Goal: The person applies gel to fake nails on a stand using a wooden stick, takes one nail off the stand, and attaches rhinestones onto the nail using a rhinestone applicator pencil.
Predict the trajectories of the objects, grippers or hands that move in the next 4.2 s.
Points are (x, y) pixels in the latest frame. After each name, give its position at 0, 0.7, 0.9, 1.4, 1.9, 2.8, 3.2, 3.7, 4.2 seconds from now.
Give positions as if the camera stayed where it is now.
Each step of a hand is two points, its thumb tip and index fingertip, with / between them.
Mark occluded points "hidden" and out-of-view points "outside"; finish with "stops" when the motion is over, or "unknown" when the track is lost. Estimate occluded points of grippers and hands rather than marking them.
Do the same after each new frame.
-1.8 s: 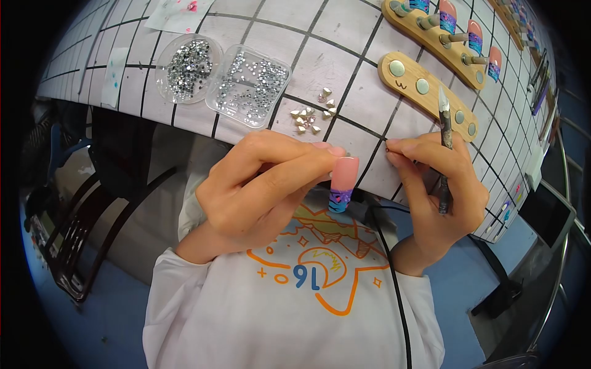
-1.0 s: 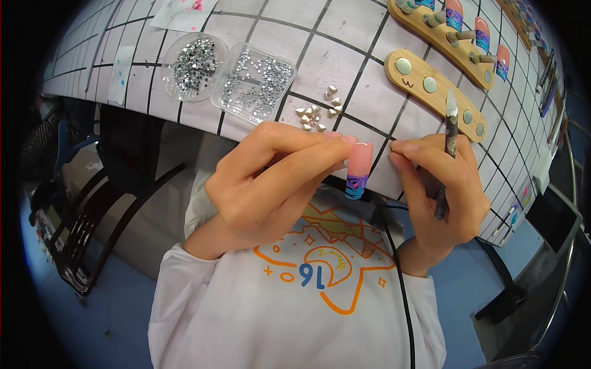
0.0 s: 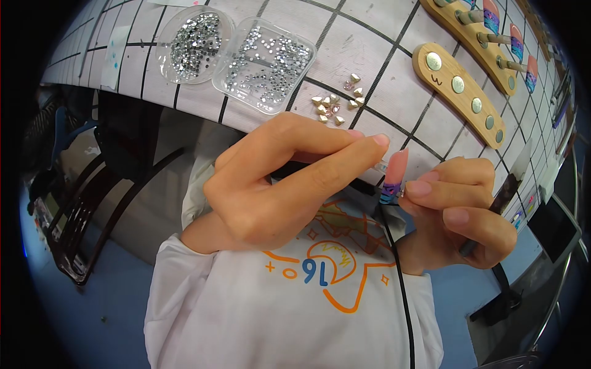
pink, purple and blue fake nail on a metal holder: (394, 176) (393, 176) (369, 173) (375, 177) (381, 175) stops
dark rhinestone applicator pencil with a white tip: (501, 201) (502, 201) (507, 233) (449, 255) (435, 249) stops
large pink rhinestone: (403, 192) (401, 191) (368, 194) (377, 198) (382, 196) stops
left hand: (326, 160)/(366, 142) (323, 155)/(372, 142) (320, 147)/(357, 136) (325, 150)/(358, 148) (326, 148)/(360, 145) (323, 150)/(359, 145) stops
right hand: (395, 197)/(454, 211) (397, 200)/(467, 207) (458, 270)/(511, 207) (454, 306)/(442, 245) (428, 290)/(419, 235) unknown

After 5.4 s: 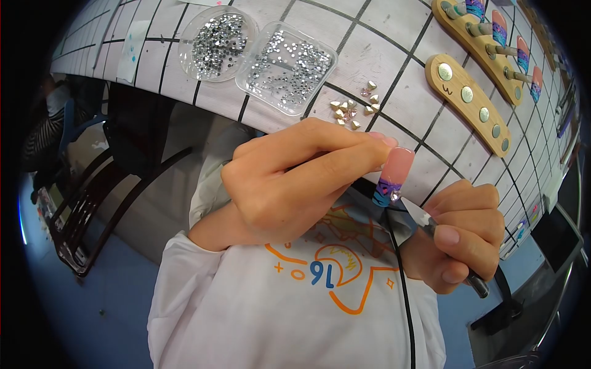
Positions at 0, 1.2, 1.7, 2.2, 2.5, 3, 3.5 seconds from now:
pink, purple and blue fake nail on a metal holder: (393, 176) (394, 174) (392, 175) (393, 174) (380, 174) (386, 171) (390, 170)
dark rhinestone applicator pencil with a white tip: (447, 244) (443, 243) (441, 248) (443, 247) (475, 237) (444, 252) (436, 250)
large pink rhinestone: (395, 196) (396, 193) (394, 195) (395, 194) (381, 194) (386, 189) (390, 188)
left hand: (338, 151)/(377, 147) (341, 151)/(379, 143) (343, 153)/(378, 145) (344, 151)/(380, 145) (339, 149)/(368, 139) (342, 154)/(369, 143) (349, 153)/(374, 144)
right hand: (441, 280)/(432, 231) (444, 296)/(434, 232) (441, 299)/(431, 234) (442, 299)/(432, 235) (482, 280)/(470, 223) (434, 289)/(433, 233) (421, 275)/(427, 229)

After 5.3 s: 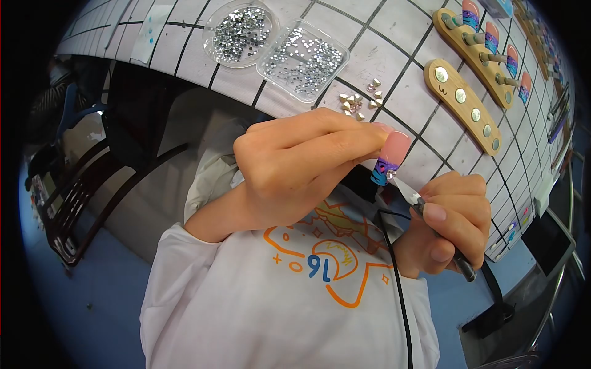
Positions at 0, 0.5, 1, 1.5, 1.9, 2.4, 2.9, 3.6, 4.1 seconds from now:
pink, purple and blue fake nail on a metal holder: (392, 158) (392, 158) (392, 159) (390, 160) (344, 185) (268, 164) (233, 154) (254, 151) (255, 154)
dark rhinestone applicator pencil with a white tip: (436, 226) (433, 229) (434, 228) (461, 230) (428, 286) outside outside (390, 97) (353, 72)
large pink rhinestone: (391, 175) (391, 175) (391, 176) (390, 177) (338, 203) (259, 188) (227, 181) (247, 170) (247, 170)
left hand: (350, 141)/(374, 135) (352, 142)/(376, 135) (353, 141)/(377, 134) (354, 144)/(376, 137) (324, 163)/(336, 151) (276, 142)/(267, 117) (234, 117)/(235, 96) (263, 148)/(262, 114) (261, 144)/(266, 107)
right hand: (426, 254)/(424, 208) (421, 258)/(421, 213) (422, 259)/(423, 211) (459, 275)/(456, 215) (412, 337)/(454, 305) unknown

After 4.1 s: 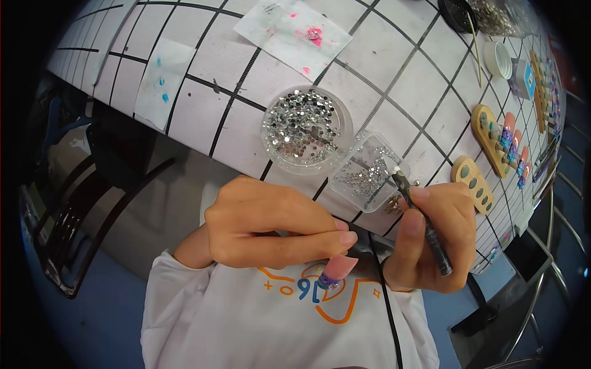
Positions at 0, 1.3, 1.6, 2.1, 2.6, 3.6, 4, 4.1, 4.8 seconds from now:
pink, purple and blue fake nail on a metal holder: (337, 271) (350, 253) (350, 249) (351, 248) (354, 247) (349, 251) (350, 251) (351, 251) (349, 243)
dark rhinestone applicator pencil with a white tip: (420, 216) (428, 281) (403, 297) (394, 293) (411, 284) (428, 209) (427, 209) (434, 219) (395, 291)
large pink rhinestone: (334, 285) (348, 269) (349, 264) (350, 262) (353, 262) (349, 265) (349, 265) (350, 264) (348, 259)
left hand: (329, 250)/(349, 238) (321, 229)/(339, 221) (316, 221)/(341, 219) (325, 219)/(342, 219) (326, 219)/(346, 219) (327, 233)/(344, 220) (324, 226)/(344, 222) (325, 225)/(343, 221) (325, 221)/(339, 213)
right hand: (400, 203)/(419, 193) (422, 308)/(435, 275) (400, 312)/(411, 297) (384, 334)/(402, 295) (414, 302)/(424, 286) (408, 199)/(422, 185) (407, 199)/(421, 184) (413, 216)/(430, 194) (389, 302)/(394, 289)

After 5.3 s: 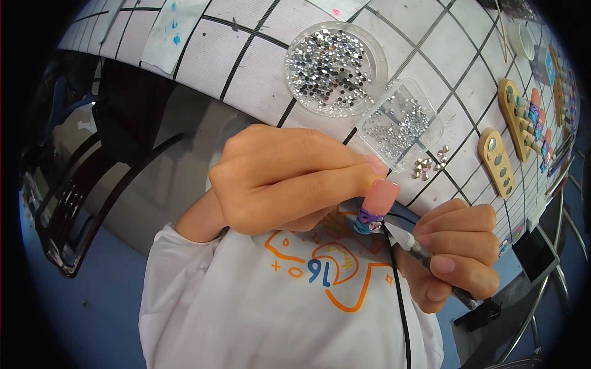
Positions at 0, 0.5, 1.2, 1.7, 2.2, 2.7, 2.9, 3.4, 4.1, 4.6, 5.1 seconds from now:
pink, purple and blue fake nail on a metal holder: (377, 206) (376, 205) (380, 204) (379, 205) (379, 205) (380, 205) (380, 205) (379, 206) (377, 212) (378, 210) (396, 215)
dark rhinestone applicator pencil with a white tip: (432, 264) (429, 269) (418, 268) (416, 270) (425, 263) (414, 274) (415, 271) (447, 264) (462, 173) (472, 187) (450, 265)
large pink rhinestone: (375, 226) (375, 226) (377, 223) (377, 225) (377, 225) (378, 225) (378, 225) (378, 225) (374, 229) (377, 228) (400, 230)
left hand: (350, 181)/(368, 168) (348, 180)/(367, 170) (348, 179)/(371, 171) (342, 180)/(368, 169) (346, 180)/(370, 172) (350, 181)/(367, 171) (352, 182)/(370, 172) (352, 182)/(366, 172) (353, 191)/(373, 172) (357, 185)/(373, 169) (335, 183)/(371, 180)
right hand: (425, 272)/(432, 259) (416, 270)/(427, 266) (405, 275)/(417, 269) (403, 265)/(413, 271) (413, 262)/(426, 263) (400, 269)/(409, 275) (398, 267)/(410, 272) (444, 278)/(460, 259) (436, 160)/(456, 145) (451, 184)/(473, 165) (452, 306)/(456, 267)

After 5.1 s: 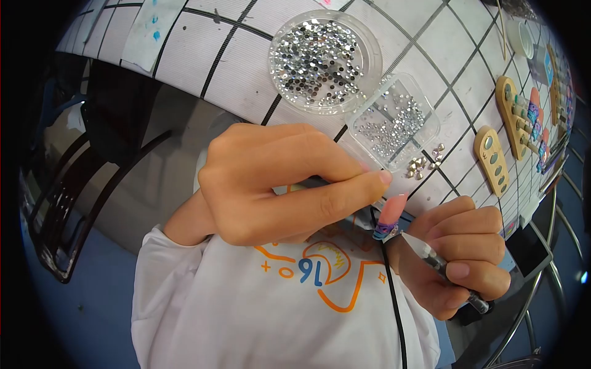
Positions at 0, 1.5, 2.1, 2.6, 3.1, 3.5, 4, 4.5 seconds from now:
pink, purple and blue fake nail on a metal holder: (390, 218) (381, 218) (382, 215) (397, 202) (396, 204) (395, 205) (387, 209) (388, 208)
dark rhinestone applicator pencil with a white tip: (446, 270) (461, 179) (471, 194) (439, 278) (435, 268) (467, 259) (463, 176) (464, 178)
large pink rhinestone: (393, 233) (383, 233) (386, 232) (405, 217) (405, 217) (402, 220) (395, 226) (395, 225)
left hand: (324, 183)/(363, 181) (344, 187)/(371, 181) (335, 182)/(358, 178) stops
right hand: (449, 313)/(452, 272) (434, 166)/(460, 150) (453, 192)/(478, 172) (441, 321)/(451, 282) (432, 319)/(443, 274) (477, 296)/(480, 260) (436, 161)/(461, 146) (438, 163)/(461, 146)

